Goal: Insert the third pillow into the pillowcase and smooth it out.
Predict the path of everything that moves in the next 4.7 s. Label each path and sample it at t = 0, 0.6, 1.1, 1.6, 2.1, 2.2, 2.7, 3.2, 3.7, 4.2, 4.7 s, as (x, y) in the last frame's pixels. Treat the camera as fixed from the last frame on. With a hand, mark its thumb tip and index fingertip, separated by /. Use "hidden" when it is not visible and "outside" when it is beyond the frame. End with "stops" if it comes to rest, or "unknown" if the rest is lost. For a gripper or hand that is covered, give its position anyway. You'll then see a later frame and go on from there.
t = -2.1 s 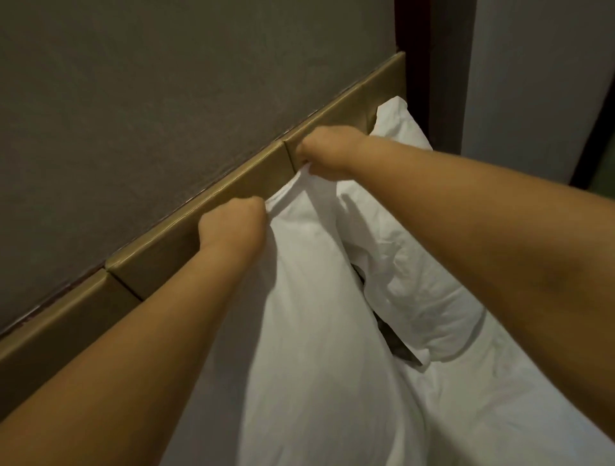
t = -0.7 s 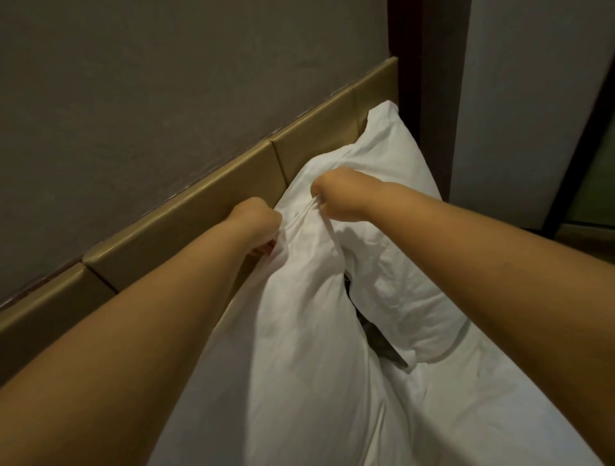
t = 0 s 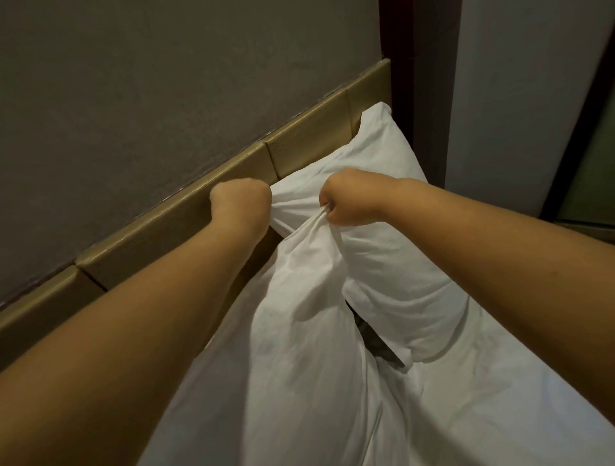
white pillow: (288, 365) (269, 332) (213, 462) outside outside outside outside outside outside outside outside
left hand: (249, 210)/(253, 211) (260, 224)/(250, 236) (181, 257)/(178, 259) outside outside outside outside outside outside outside outside
right hand: (334, 210)/(335, 219) (296, 164)/(294, 158) (227, 220)/(227, 223) (153, 422)/(166, 402) (94, 397)/(98, 385) outside outside outside outside outside outside

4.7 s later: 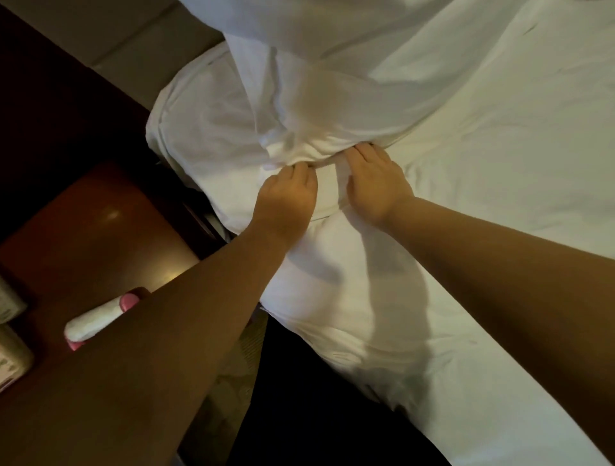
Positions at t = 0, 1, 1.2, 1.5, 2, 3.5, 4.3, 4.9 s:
white pillow: (346, 53) (375, 14) (377, 6) (378, 12) (387, 5) outside outside hidden
left hand: (284, 196)/(293, 199) (331, 214)/(335, 198) (356, 190)/(354, 189) (364, 173)/(370, 172) (382, 148)/(380, 145) (375, 184)/(374, 191) (192, 14)/(183, 29) unknown
right hand: (356, 177)/(346, 151) (367, 188)/(374, 186) (387, 160)/(390, 152) (411, 142)/(425, 119) (426, 125)/(425, 100) (488, 137)/(490, 131) (341, 159)/(335, 143) unknown

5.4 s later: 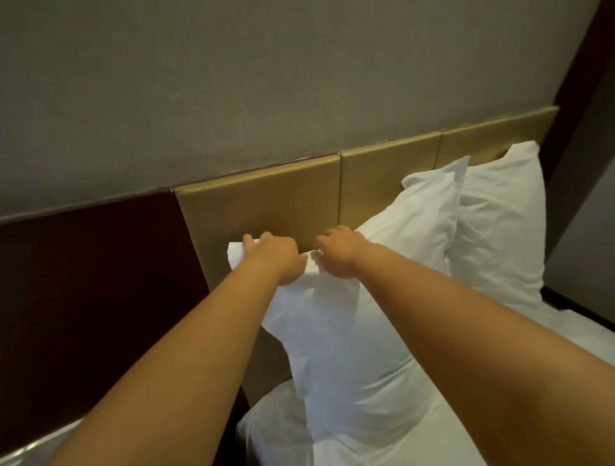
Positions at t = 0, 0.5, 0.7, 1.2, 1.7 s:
white pillow: (365, 317) (360, 306) (362, 306) (366, 310) (371, 290)
left hand: (302, 253)/(290, 264) (288, 195)/(287, 204) (289, 209)/(288, 211) (342, 224)/(326, 220) (347, 201)/(346, 203)
right hand: (318, 254)/(318, 247) (330, 215)/(324, 206) (328, 223)/(324, 210) (371, 216)/(355, 202) (377, 205)/(377, 205)

